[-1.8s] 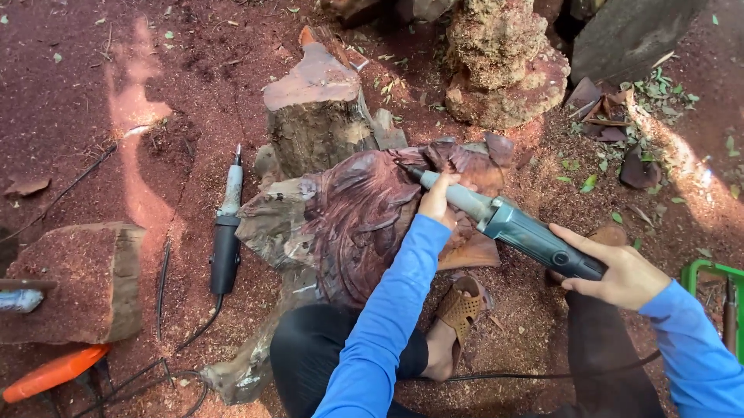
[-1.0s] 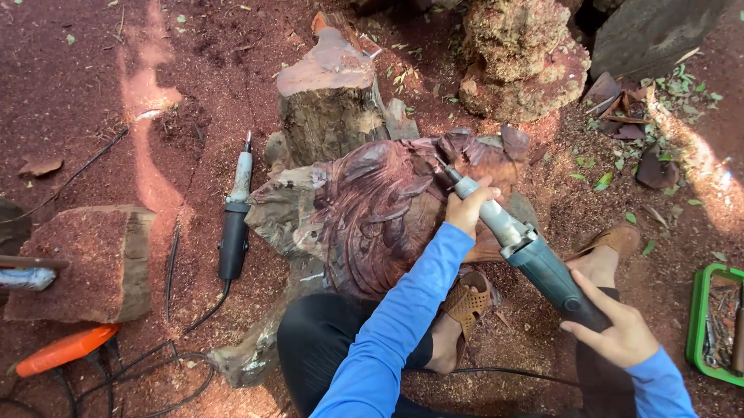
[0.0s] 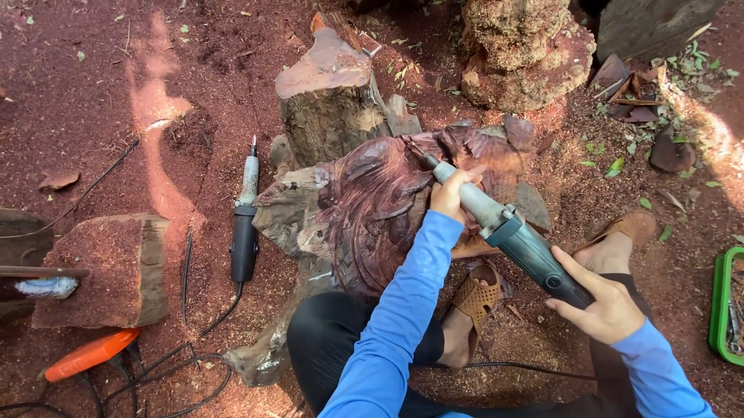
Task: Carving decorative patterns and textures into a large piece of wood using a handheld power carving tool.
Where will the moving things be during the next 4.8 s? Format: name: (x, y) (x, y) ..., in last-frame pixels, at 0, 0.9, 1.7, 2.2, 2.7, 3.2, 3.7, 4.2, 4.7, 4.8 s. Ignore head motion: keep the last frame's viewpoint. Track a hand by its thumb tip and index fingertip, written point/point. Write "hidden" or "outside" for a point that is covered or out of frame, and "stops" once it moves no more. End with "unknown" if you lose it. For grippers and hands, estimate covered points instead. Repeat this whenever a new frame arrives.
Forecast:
left hand: (465, 176)/(477, 173) (461, 172)/(469, 169) (467, 172)/(475, 168) (471, 174)/(482, 169) (468, 173)/(474, 167) (475, 175)/(487, 166) (478, 175)/(488, 164) (485, 177)/(487, 161) (474, 177)/(487, 168) (476, 176)/(488, 168)

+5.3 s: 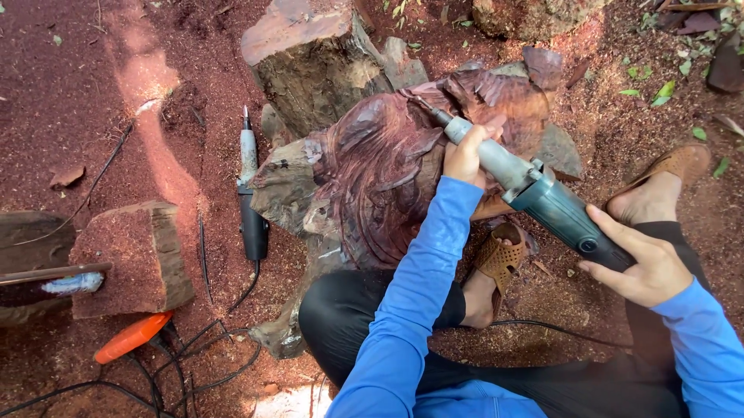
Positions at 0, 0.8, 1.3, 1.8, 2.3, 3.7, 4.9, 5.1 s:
teal and grey power carving tool: (529, 188) (528, 184) (531, 182) (537, 191) (536, 239) (526, 154) (529, 154) (546, 178)
left hand: (484, 132)/(498, 119) (479, 130)/(488, 125) (478, 128)/(488, 123) (496, 133)/(499, 122) (511, 175)/(523, 162) (463, 116)/(470, 110) (466, 113)/(474, 109) (492, 131)/(494, 126)
right hand: (591, 273)/(594, 209) (598, 266)/(594, 201) (600, 265)/(595, 200) (601, 276)/(604, 214) (568, 331)/(575, 263) (625, 230)/(586, 155) (633, 227)/(592, 151) (635, 266)/(612, 187)

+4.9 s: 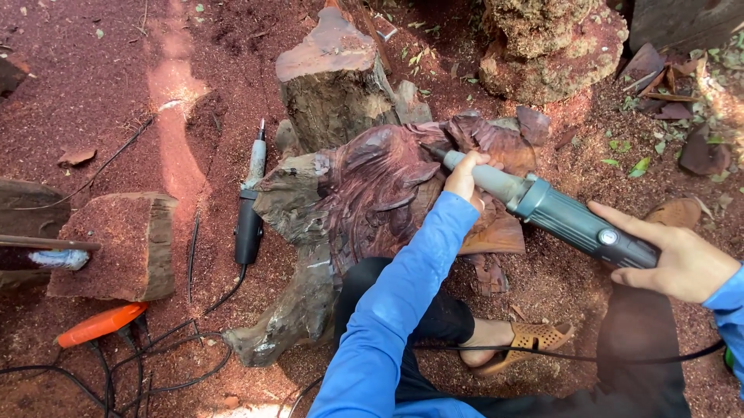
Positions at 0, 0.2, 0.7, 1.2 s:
teal and grey power carving tool: (536, 202) (549, 227) (524, 245) (528, 226)
left hand: (480, 156)/(489, 155) (503, 176)/(505, 172) (492, 186)/(494, 186) (485, 176)/(490, 179)
right hand: (628, 283)/(595, 207) (628, 323)/(611, 243) (567, 344)/(574, 277) (597, 313)/(581, 243)

